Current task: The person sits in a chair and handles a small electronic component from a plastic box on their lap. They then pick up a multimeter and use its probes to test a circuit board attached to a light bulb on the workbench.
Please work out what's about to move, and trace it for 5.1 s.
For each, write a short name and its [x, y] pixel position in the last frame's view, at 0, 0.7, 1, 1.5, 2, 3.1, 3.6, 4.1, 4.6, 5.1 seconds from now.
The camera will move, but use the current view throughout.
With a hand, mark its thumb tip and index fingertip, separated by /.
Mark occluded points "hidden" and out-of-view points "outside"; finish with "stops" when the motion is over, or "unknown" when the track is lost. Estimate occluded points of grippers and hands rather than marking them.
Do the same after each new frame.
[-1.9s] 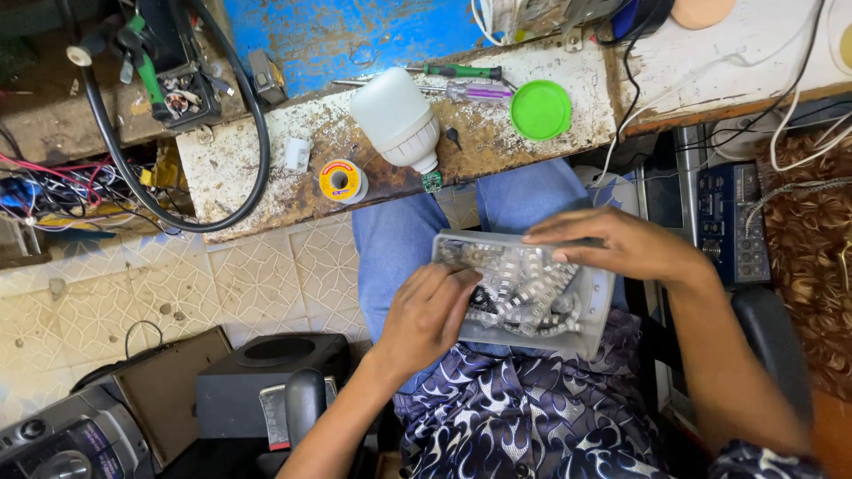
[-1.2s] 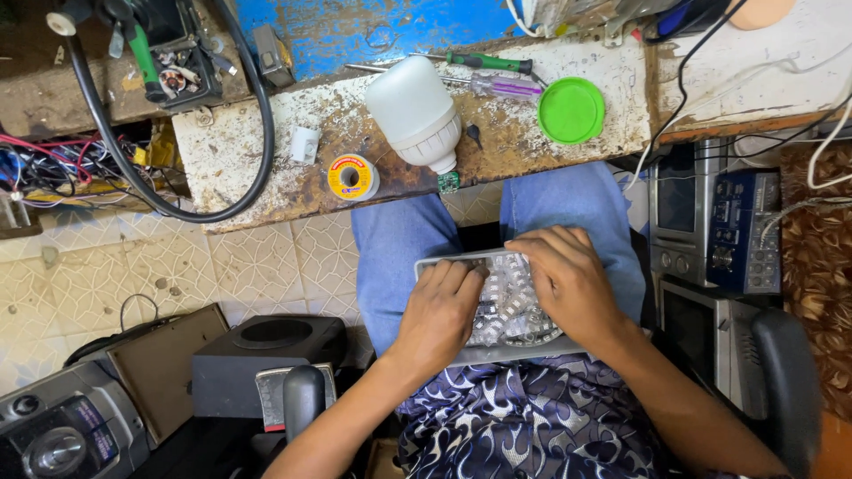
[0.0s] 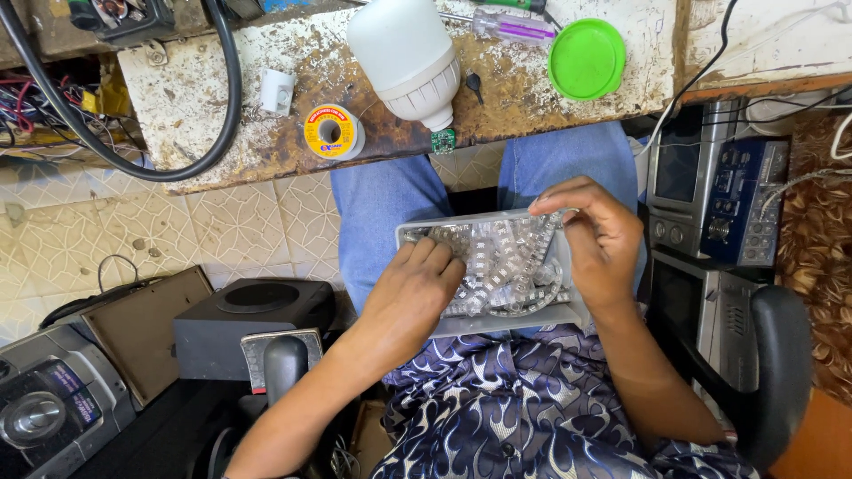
black component tape strip: [470, 282] [455, 273] [453, 264] [436, 258] [438, 264] [393, 263] [388, 266] [389, 270] [378, 273] [386, 274]
left hand: [455, 283]/[455, 278] [462, 270]/[456, 244] [434, 248]/[461, 264] [462, 267]/[454, 263] [462, 285]/[464, 233] [371, 240]/[403, 243] [367, 232]/[403, 257] [375, 230]/[396, 275] [376, 234]/[374, 293] [386, 232]/[387, 293]
right hand: [565, 216]/[536, 208] [482, 285]/[478, 294] [467, 285]/[467, 293] [460, 307]/[462, 257] [457, 295]/[450, 267] [432, 334]/[441, 338] [429, 348]/[435, 346] [432, 354]/[438, 351] [434, 357]/[439, 352] [429, 358]/[432, 356]

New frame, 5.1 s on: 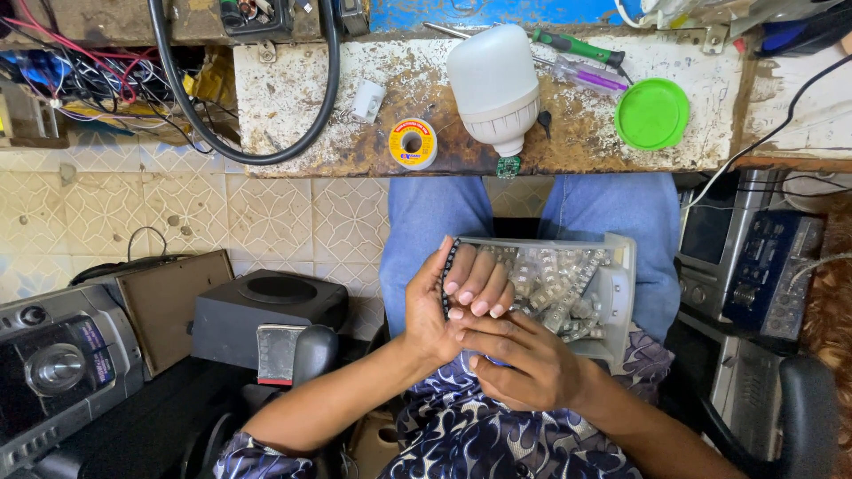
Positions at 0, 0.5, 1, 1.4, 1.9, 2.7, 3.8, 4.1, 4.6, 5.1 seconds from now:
black component tape strip: [445, 277] [452, 276] [455, 277] [461, 274] [459, 272] hidden [465, 324] [491, 325] [544, 270] [551, 283]
left hand: [455, 238]/[448, 293] [456, 241]/[455, 282] [458, 240]/[459, 284] [457, 235]/[471, 267] [461, 241]/[460, 264] [490, 259]/[481, 264] [460, 245]/[474, 285] [471, 253]/[482, 295] [487, 263]/[502, 254] [503, 274]/[510, 268]
right hand: [471, 363]/[476, 362] [485, 364]/[489, 361] [491, 382]/[500, 377] [506, 363]/[508, 363] [647, 167]/[657, 170] [606, 190]/[599, 201] [477, 344]/[472, 318] [473, 316]/[477, 302] [536, 273]/[532, 268] [520, 279]/[522, 269]

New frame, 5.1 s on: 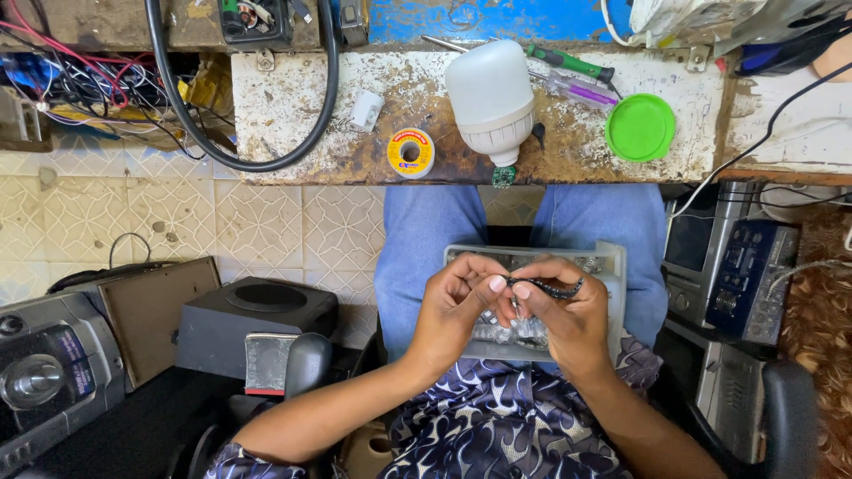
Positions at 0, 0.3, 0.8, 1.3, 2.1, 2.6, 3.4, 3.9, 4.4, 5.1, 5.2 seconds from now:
black component tape strip: [549, 289] [550, 282] [552, 296] [553, 291] [550, 299] [550, 304] [555, 285] [551, 281] [518, 304] [516, 320] [516, 318]
right hand: [518, 285]/[519, 275] [522, 286]/[514, 275] [521, 291]/[518, 285] [525, 289]/[518, 284] [526, 292]/[526, 281] [517, 293]/[519, 282] [525, 283]/[519, 274] [541, 283]/[551, 249] [519, 284]/[519, 278] stops

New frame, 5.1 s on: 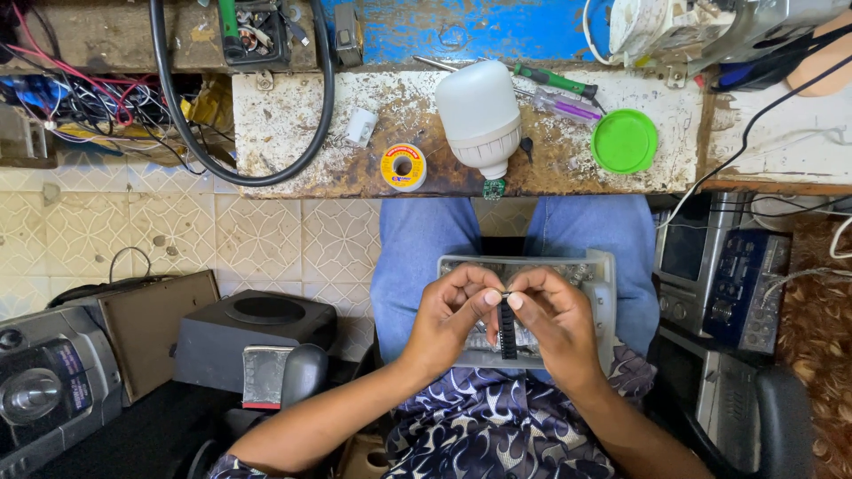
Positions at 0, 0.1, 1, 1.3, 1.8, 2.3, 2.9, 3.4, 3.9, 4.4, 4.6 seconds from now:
black component tape strip: [507, 327] [507, 326] [501, 321] [499, 322] [494, 318] [497, 318] [513, 298] [508, 297] [510, 305] stops
left hand: [495, 292]/[500, 286] [494, 287]/[500, 283] [487, 288]/[494, 293] [498, 294]/[498, 305] [493, 293]/[493, 303] [496, 293]/[498, 305] [508, 305]/[506, 289] [500, 299]/[499, 301] [506, 306]/[505, 306] stops
right hand: [513, 298]/[513, 297] [508, 295]/[508, 293] [504, 300]/[488, 295] [503, 312]/[502, 304] [498, 305]/[502, 302] [503, 303]/[507, 309] [518, 300]/[524, 286] [513, 300]/[510, 290] [520, 305]/[520, 309] [522, 310]/[521, 317] [523, 312]/[520, 317]

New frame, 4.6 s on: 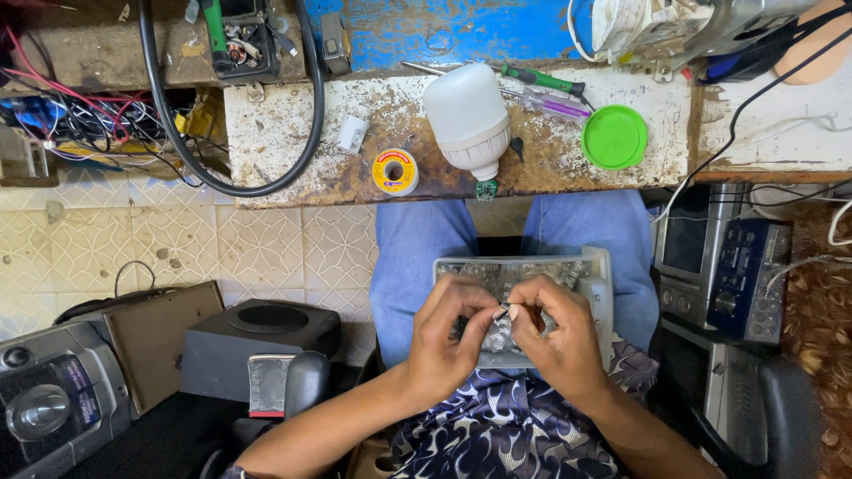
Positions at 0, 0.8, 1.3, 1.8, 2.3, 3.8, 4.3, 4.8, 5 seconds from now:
clear plastic component box: [520, 313] [520, 313] [520, 313] [520, 313] [520, 313] [782, 257] outside outside outside
black component tape strip: [506, 309] [503, 307] [496, 210] outside stops
yellow and black multimeter: hidden hidden hidden hidden hidden hidden hidden [296, 393] [543, 390]
left hand: [495, 308]/[495, 307] [487, 310]/[493, 309] [455, 269]/[450, 265] [452, 264]/[458, 257] [324, 183]/[329, 174] unknown
right hand: [517, 312]/[515, 318] [513, 307]/[512, 314] [523, 185]/[514, 188] [441, 22]/outside [561, 225]/[545, 217] outside outside outside [622, 472]/[585, 303]

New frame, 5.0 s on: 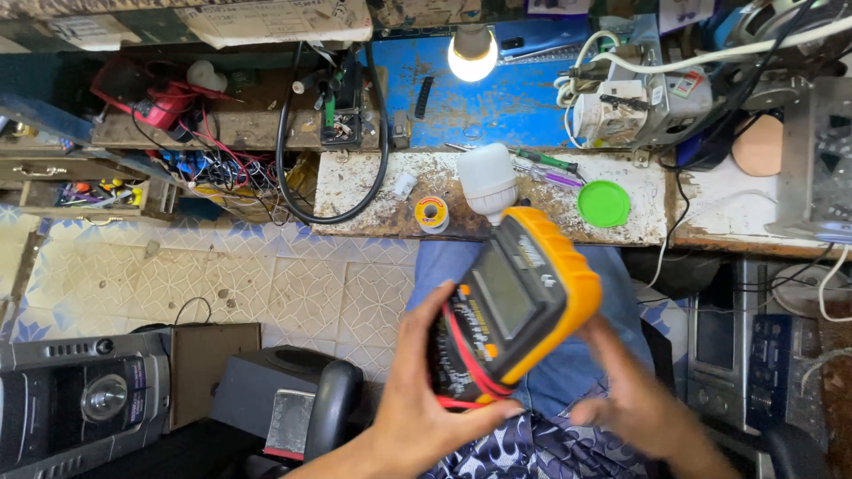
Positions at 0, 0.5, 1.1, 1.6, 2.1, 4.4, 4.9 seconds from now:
yellow and black multimeter: [509, 309] [522, 318] [384, 268] [438, 300] [352, 272] [425, 321] [471, 314]
multimeter probes with red and black leads: hidden [477, 412] [531, 333] [591, 321] [619, 312] hidden [615, 323]
left hand: [516, 409]/[447, 288] [486, 316]/[477, 246] [324, 251]/[350, 227] [387, 274]/[407, 257] [290, 271]/[314, 236] [413, 309]/[421, 294] [462, 310]/[469, 285]
right hand: [579, 415]/[566, 305] [563, 364]/[527, 325] [560, 374]/[544, 385] [516, 385]/[528, 293] [603, 335]/[608, 288] unknown

